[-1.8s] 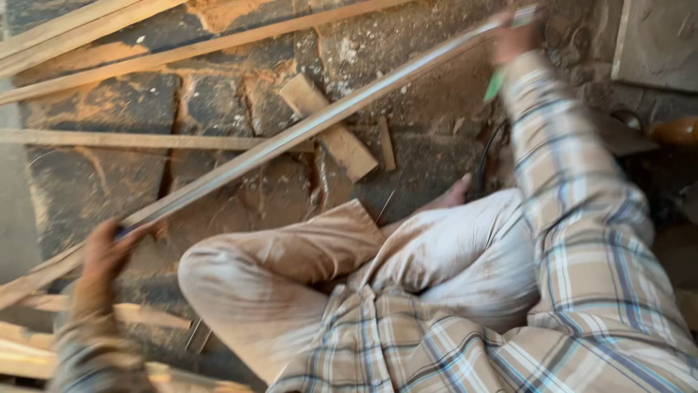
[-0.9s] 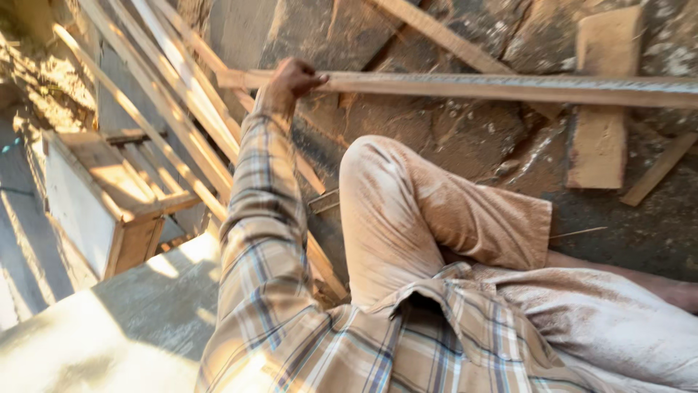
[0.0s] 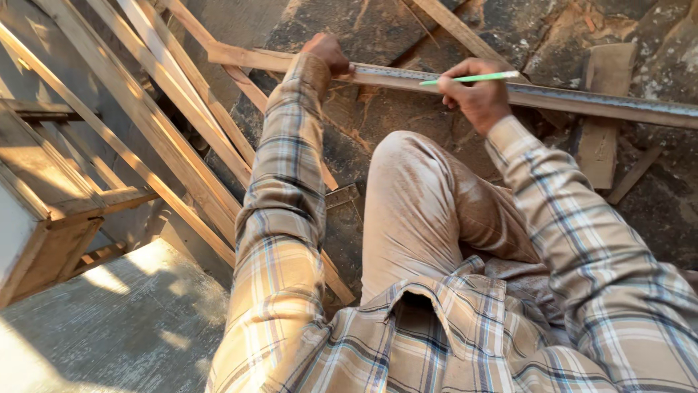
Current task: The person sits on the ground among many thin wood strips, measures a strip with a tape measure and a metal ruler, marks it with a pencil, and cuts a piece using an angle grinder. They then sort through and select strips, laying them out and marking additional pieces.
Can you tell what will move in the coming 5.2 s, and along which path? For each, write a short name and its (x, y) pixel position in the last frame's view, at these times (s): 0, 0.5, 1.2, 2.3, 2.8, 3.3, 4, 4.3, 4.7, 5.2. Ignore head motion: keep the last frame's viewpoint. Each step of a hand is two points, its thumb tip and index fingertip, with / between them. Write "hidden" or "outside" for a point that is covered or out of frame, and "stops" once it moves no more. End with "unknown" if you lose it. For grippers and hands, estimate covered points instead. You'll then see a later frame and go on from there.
long wood strip: (518, 97) (494, 95) (481, 96) (483, 98) (467, 92) (536, 94) (557, 134) (538, 139) (531, 116) (533, 95)
blue tape measure: (347, 69) (342, 67) (345, 71) (348, 72) (356, 61) (278, 165) hidden hidden hidden hidden
green pencil: (469, 79) (445, 73) (427, 77) (428, 63) (494, 117) (572, 109) (582, 145) (567, 152) (577, 128) (536, 132)
metal try square: (341, 198) (341, 198) (341, 198) (341, 198) (341, 198) (341, 198) (341, 198) (341, 198) (334, 206) (326, 216)
left hand: (355, 68)/(336, 61) (358, 65)/(341, 61) (356, 66)/(346, 61) (356, 65)/(348, 60) (381, 57)/(367, 56) (288, 155)/(283, 163) (340, 216)/(332, 212) (339, 196)/(331, 198) (344, 197)/(328, 194) (341, 194)/(325, 205)
right hand: (445, 74)/(446, 80) (422, 71)/(414, 71) (408, 74)/(404, 79) (404, 58)/(403, 75) (473, 121)/(486, 98) (568, 95)/(573, 103) (578, 137)/(591, 122) (563, 141)/(566, 133) (588, 110)/(591, 105) (527, 130)/(537, 121)

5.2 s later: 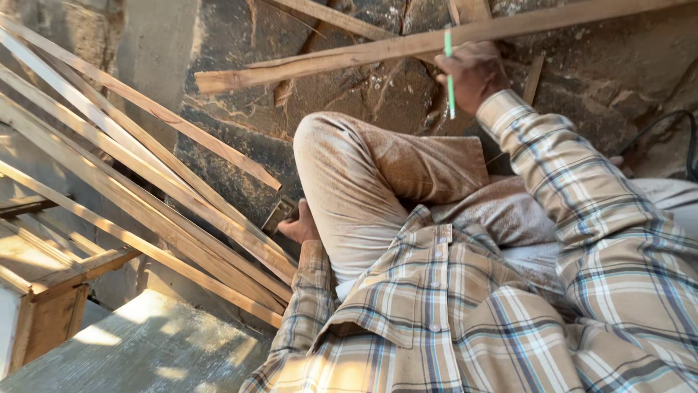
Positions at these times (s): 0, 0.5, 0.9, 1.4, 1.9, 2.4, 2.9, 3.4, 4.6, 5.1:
long wood strip: (436, 42) (403, 42) (435, 40) (449, 59) (504, 60) (504, 60) (493, 70) (496, 67) (478, 72) (474, 70)
green pencil: (449, 72) (433, 81) (401, 88) (465, 57) (488, 101) (488, 93) (506, 85) (497, 81) (538, 71) (523, 70)
metal try square: (280, 215) (244, 104) (342, 8) (409, 59) (472, 58) (476, 67) (463, 84) (457, 81) (434, 82) (421, 36)
left hand: (305, 198)/(295, 215) (262, 105)/(244, 87) outside (413, 55)/(376, 24) (456, 73)/(454, 40) (448, 64)/(437, 46) (437, 73)/(425, 61) (447, 67)/(433, 58) (411, 45)/(411, 33) (386, 89)/(375, 99)
right hand: (441, 72)/(446, 61) (408, 74)/(416, 64) (380, 82)/(388, 69) (475, 52)/(475, 52) (453, 114)/(471, 90) (464, 92)/(472, 89) (486, 89)/(479, 90) (485, 85)/(480, 89) (513, 100)/(517, 86) (496, 108)/(506, 76)

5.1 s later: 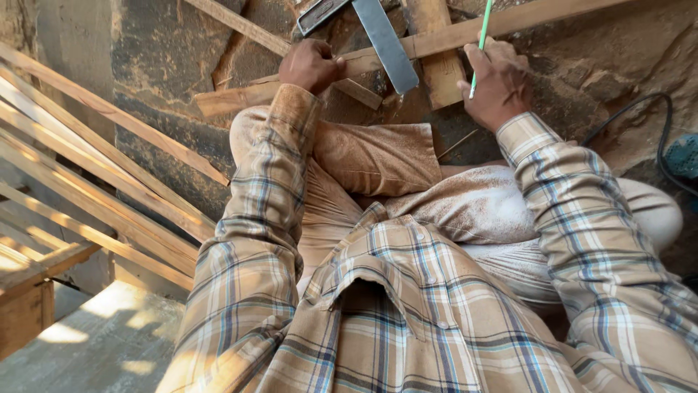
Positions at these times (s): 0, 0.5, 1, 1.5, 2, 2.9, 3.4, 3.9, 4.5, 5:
long wood strip: (436, 42) (442, 38) (421, 68) hidden (264, 52) (438, 30) (448, 37) (360, 48) (348, 51) (345, 51)
green pencil: (480, 48) (484, 49) (475, 78) stops
teal electric cutter saw: (682, 158) (682, 158) (682, 158) (682, 158) (682, 158) (682, 158) outside outside (555, 62) (553, 58)
left hand: (343, 63)/(332, 75) (348, 54)/(332, 62) (289, 113)/(256, 110) outside (434, 96)/(430, 74) (430, 52)/(426, 5) (442, 57)/(444, 24) (454, 51)/(457, 10) (471, 48)/(466, 10) (473, 47)/(468, 8)
right hand: (461, 84)/(471, 48) (467, 88)/(483, 45) (474, 36)/(461, 39) unknown

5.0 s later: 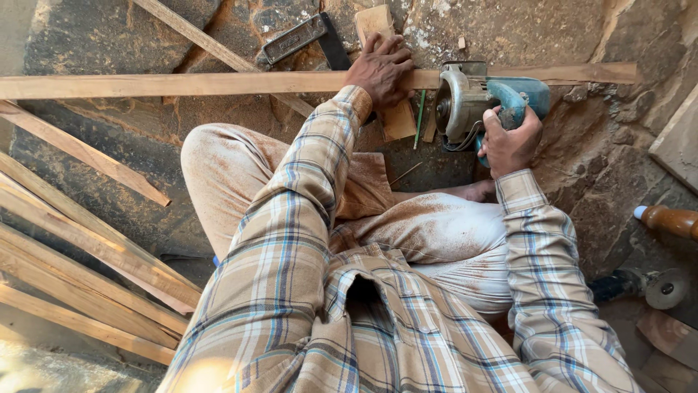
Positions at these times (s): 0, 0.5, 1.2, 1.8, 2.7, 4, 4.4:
long wood strip: (305, 82) (304, 84) (300, 85) (219, 89) (241, 96) stops
teal electric cutter saw: (491, 104) (492, 99) (492, 86) (568, 96) (582, 215) (629, 259) (629, 259)
short wood offcut: hidden hidden hidden (475, 72) (536, 113) (584, 112) (637, 158)
thin wood splinter: hidden hidden hidden (459, 82) hidden (480, 96) (429, 86)
left hand: (414, 94)/(409, 63) (413, 94)/(411, 62) (411, 98)/(405, 70) (404, 97)/(399, 69) (439, 110)/(445, 98) (437, 136)/(442, 154) (405, 127)/(390, 110)
right hand: (488, 110)/(493, 112) (486, 103)/(491, 105) (485, 87)/(490, 90) (593, 105)/(590, 112) (621, 236)/(617, 236) (504, 133)/(492, 131) (573, 175)/(561, 163)

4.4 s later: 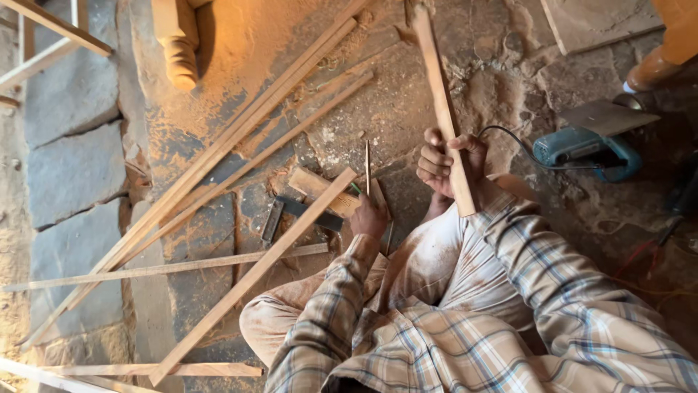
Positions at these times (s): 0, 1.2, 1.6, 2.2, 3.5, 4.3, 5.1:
long wood strip: (253, 275) (253, 275) (253, 275) (253, 275) (245, 257) outside outside
short wood offcut: (443, 109) (347, 172) (246, 357) outside outside stops
left hand: (385, 201)/(368, 201) (383, 209)/(385, 204) (278, 310)/(273, 294) outside (242, 255)/(238, 252) outside outside
right hand: (453, 143)/(437, 145) (384, 210)/(392, 207) unknown

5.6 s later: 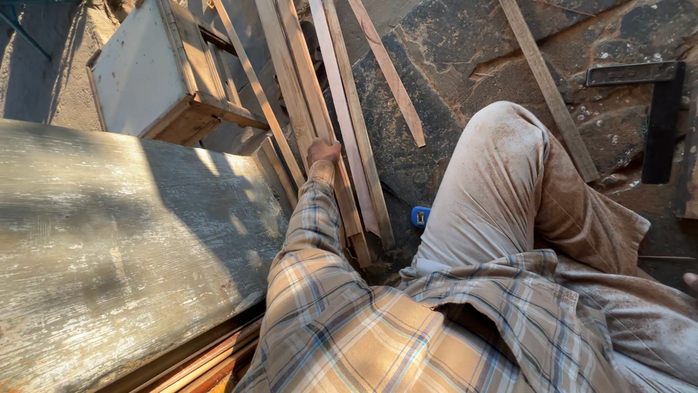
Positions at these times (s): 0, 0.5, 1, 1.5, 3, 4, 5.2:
long wood strip: (316, 109) (329, 103) (335, 97) (342, 89) (352, 111) (366, 85) (363, 95)
long wood strip: hidden hidden hidden (407, 237) (363, 178) (348, 121) (324, 89)
pale wood strip: (341, 109) (341, 109) (360, 102) (364, 99) (382, 116) stops
left hand: (339, 140)/(324, 144) (348, 136)/(328, 136) (360, 121)/(345, 132) (392, 119)/(344, 120) (361, 135)/(357, 133) (340, 119)/(352, 111) (368, 120)/(364, 128)
right hand: (666, 271)/(672, 295) (672, 275)/(678, 300) (676, 275)/(682, 302) (674, 273)/(682, 298) (673, 287)/(683, 313) (668, 278)/(674, 302) (670, 267)/(676, 290)

